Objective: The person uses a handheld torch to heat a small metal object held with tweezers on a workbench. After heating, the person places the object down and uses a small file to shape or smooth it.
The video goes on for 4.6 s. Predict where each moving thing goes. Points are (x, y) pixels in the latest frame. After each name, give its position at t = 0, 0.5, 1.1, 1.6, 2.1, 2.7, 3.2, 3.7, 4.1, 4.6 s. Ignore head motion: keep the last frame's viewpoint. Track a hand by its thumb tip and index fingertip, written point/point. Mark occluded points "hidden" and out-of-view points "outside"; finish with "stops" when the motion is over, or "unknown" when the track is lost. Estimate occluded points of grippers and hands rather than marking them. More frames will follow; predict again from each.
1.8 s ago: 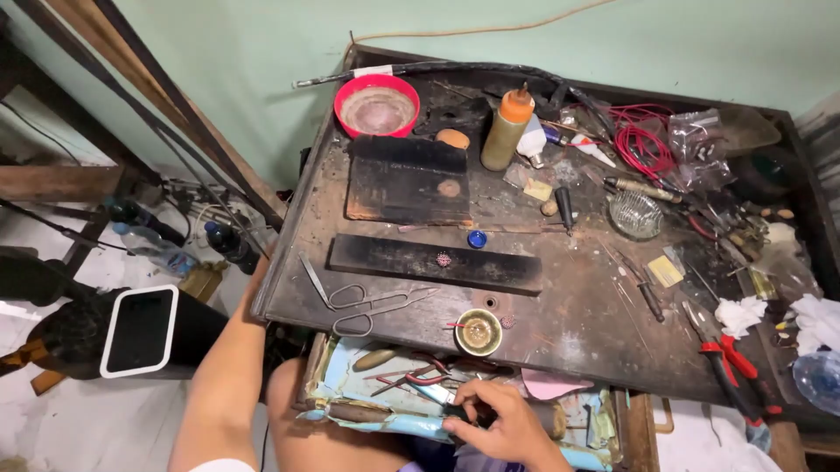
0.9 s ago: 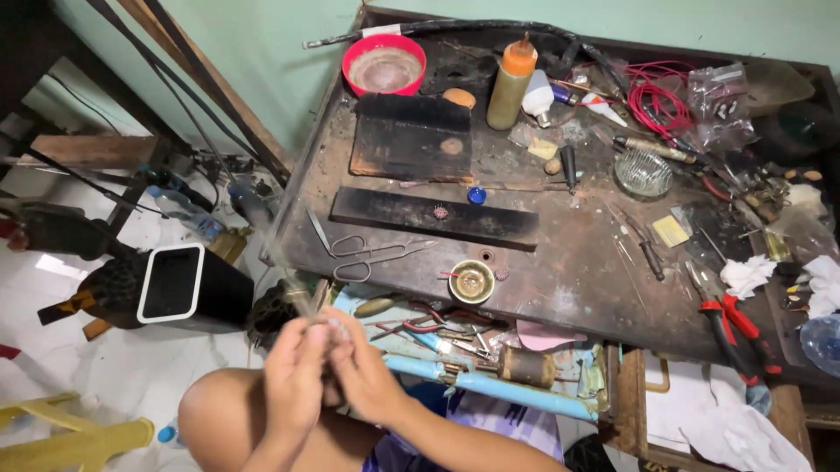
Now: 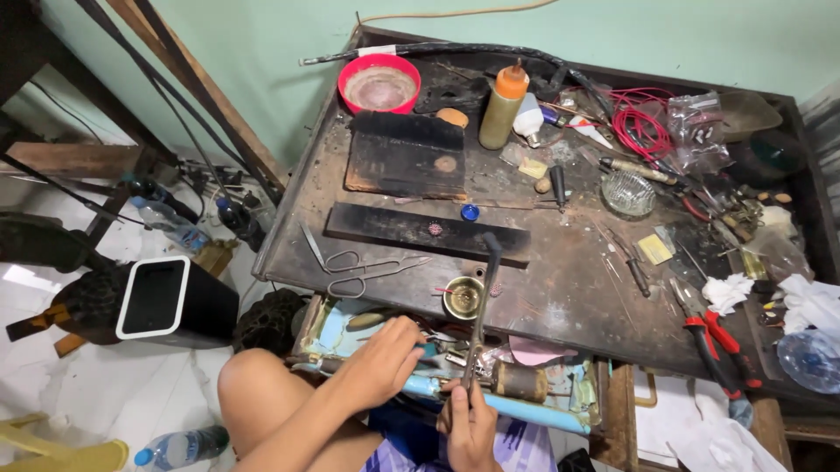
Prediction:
handheld metal gas torch: (475, 338) (463, 331) (446, 341) (450, 342) (423, 339) (406, 319) (401, 301) (381, 286) (378, 310) (401, 298)
teal lighter: (425, 350) (401, 310) (436, 289) (402, 311) (357, 339) stops
left hand: (423, 352)/(420, 345) (419, 317)/(417, 307) (436, 262)/(446, 301) (411, 304)/(417, 334) (420, 386)/(410, 357) (396, 358)/(399, 324) (389, 335)/(393, 297) (373, 323)/(371, 288) (371, 351)/(369, 320) (394, 333)/(394, 297)
right hand: (460, 390)/(443, 390) (446, 381)/(444, 352) (431, 406)/(455, 353) (429, 406)/(459, 348) (411, 403)/(434, 345) (536, 338)/(548, 311) (549, 341)/(543, 336) (542, 344)/(536, 338) (534, 345)/(529, 340) (535, 345)/(530, 340)

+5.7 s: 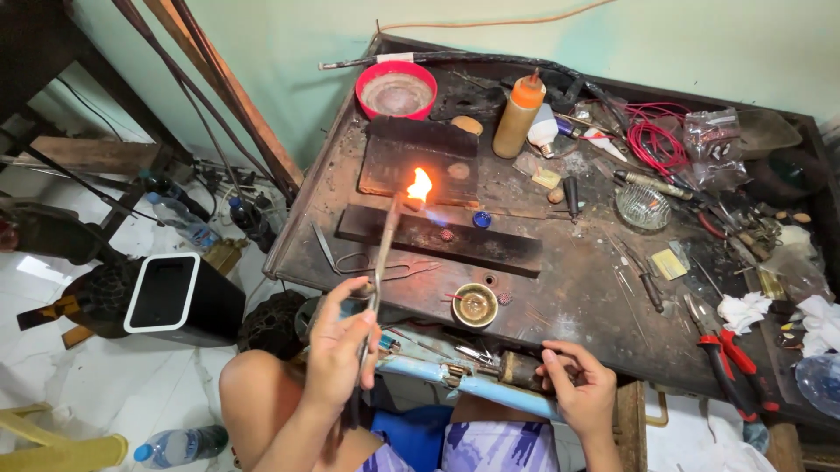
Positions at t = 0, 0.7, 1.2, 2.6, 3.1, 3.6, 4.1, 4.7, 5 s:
handheld metal gas torch: (377, 283) (409, 335) (417, 312) (419, 336) (405, 323) (364, 302) (381, 278) (433, 295) (455, 320)
left hand: (369, 314)/(367, 283) (400, 373)/(401, 341) (409, 348)/(411, 318) (412, 378)/(412, 347) (399, 365)/(398, 336) (357, 333)/(355, 301) (370, 301)/(376, 271) (415, 333)/(435, 304) (432, 364)/(452, 333)

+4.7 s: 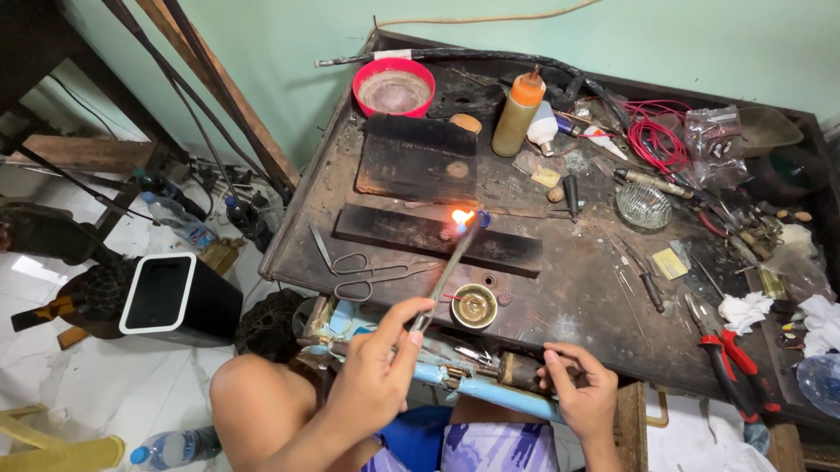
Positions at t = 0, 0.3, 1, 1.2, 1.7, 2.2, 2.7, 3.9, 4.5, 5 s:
handheld metal gas torch: (433, 296) (455, 321) (411, 333) (401, 327) (407, 330) (415, 335) (415, 333) (354, 285) (424, 291) (453, 327)
left hand: (415, 335)/(436, 306) (433, 366)/(453, 335) (404, 374)/(405, 344) (393, 368)/(394, 339) (399, 371)/(401, 342) (405, 382)/(408, 354) (406, 378)/(408, 349) (346, 312)/(346, 283) (403, 325)/(424, 294) (431, 375)/(445, 346)

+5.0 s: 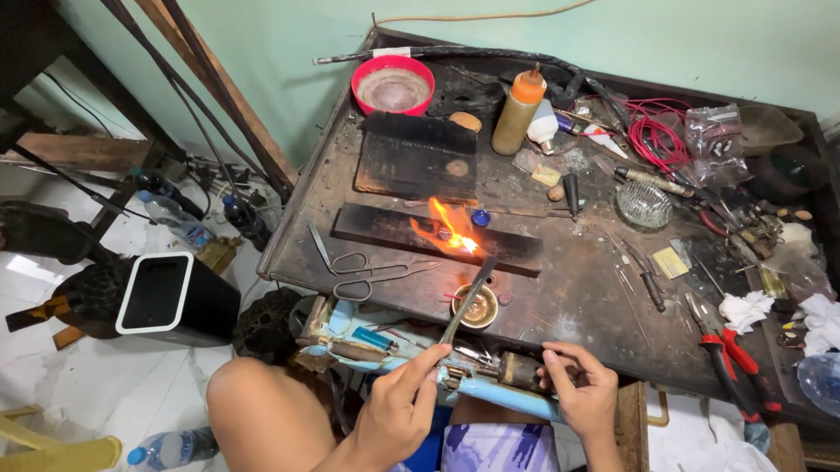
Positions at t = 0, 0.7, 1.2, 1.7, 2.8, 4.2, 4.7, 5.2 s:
handheld metal gas torch: (453, 328) (385, 322) (368, 271) (437, 306) (365, 302) (390, 329) (373, 295) (441, 309)
left hand: (432, 376)/(446, 347) (378, 359)/(376, 331) (357, 293)/(362, 263) (419, 343)/(438, 320) (358, 334)/(356, 307) (387, 367)/(384, 342) (366, 324)/(363, 298) (429, 351)/(441, 323)

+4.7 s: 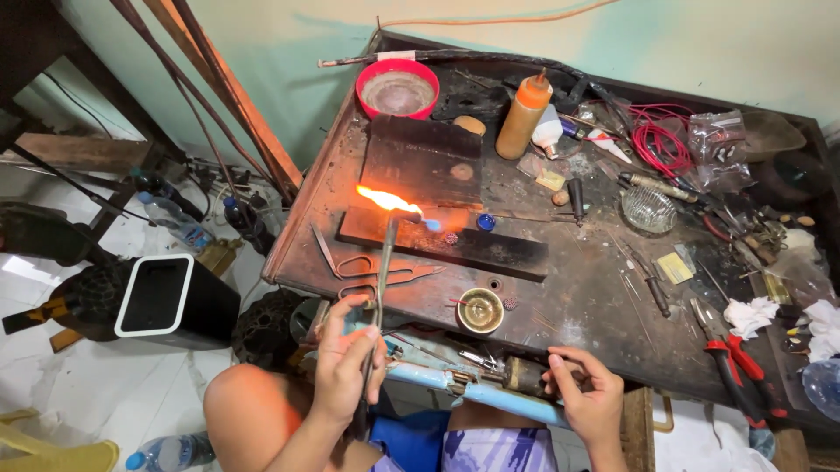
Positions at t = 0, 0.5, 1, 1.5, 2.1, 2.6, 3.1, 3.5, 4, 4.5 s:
handheld metal gas torch: (379, 299) (450, 314) (463, 340) (433, 340) (366, 303) (369, 314) (418, 336) (417, 335) (364, 304) (381, 322)
left hand: (373, 329)/(369, 302) (437, 356)/(449, 328) (439, 391)/(459, 361) (421, 388)/(428, 362) (358, 342)/(356, 312) (363, 350)/(359, 323) (409, 379)/(409, 352) (411, 375)/(409, 348) (358, 332)/(354, 304) (374, 357)/(372, 328)

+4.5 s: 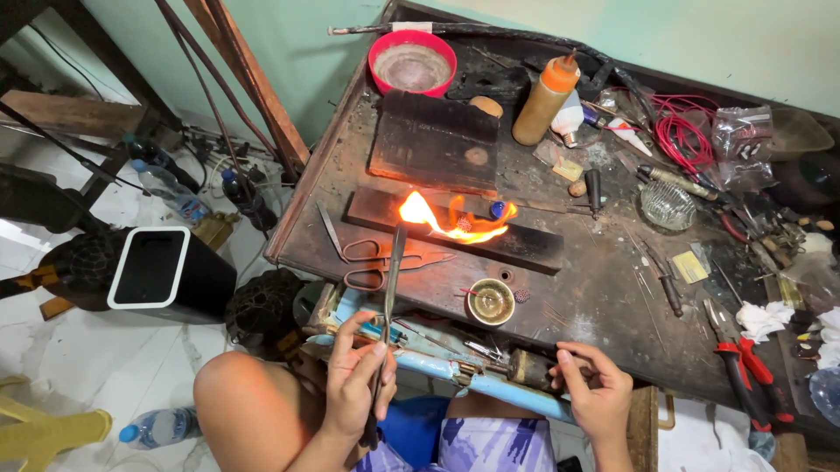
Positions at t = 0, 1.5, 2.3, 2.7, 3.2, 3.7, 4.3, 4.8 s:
handheld metal gas torch: (388, 309) (382, 299) (363, 292) (365, 292) (357, 290) (363, 289) stops
left hand: (381, 345)/(378, 315) (374, 334)/(371, 306) (357, 328)/(351, 297) (357, 328)/(353, 295) (348, 328)/(345, 296) (354, 326)/(351, 294) (353, 324)/(349, 292) (359, 322)/(356, 290)

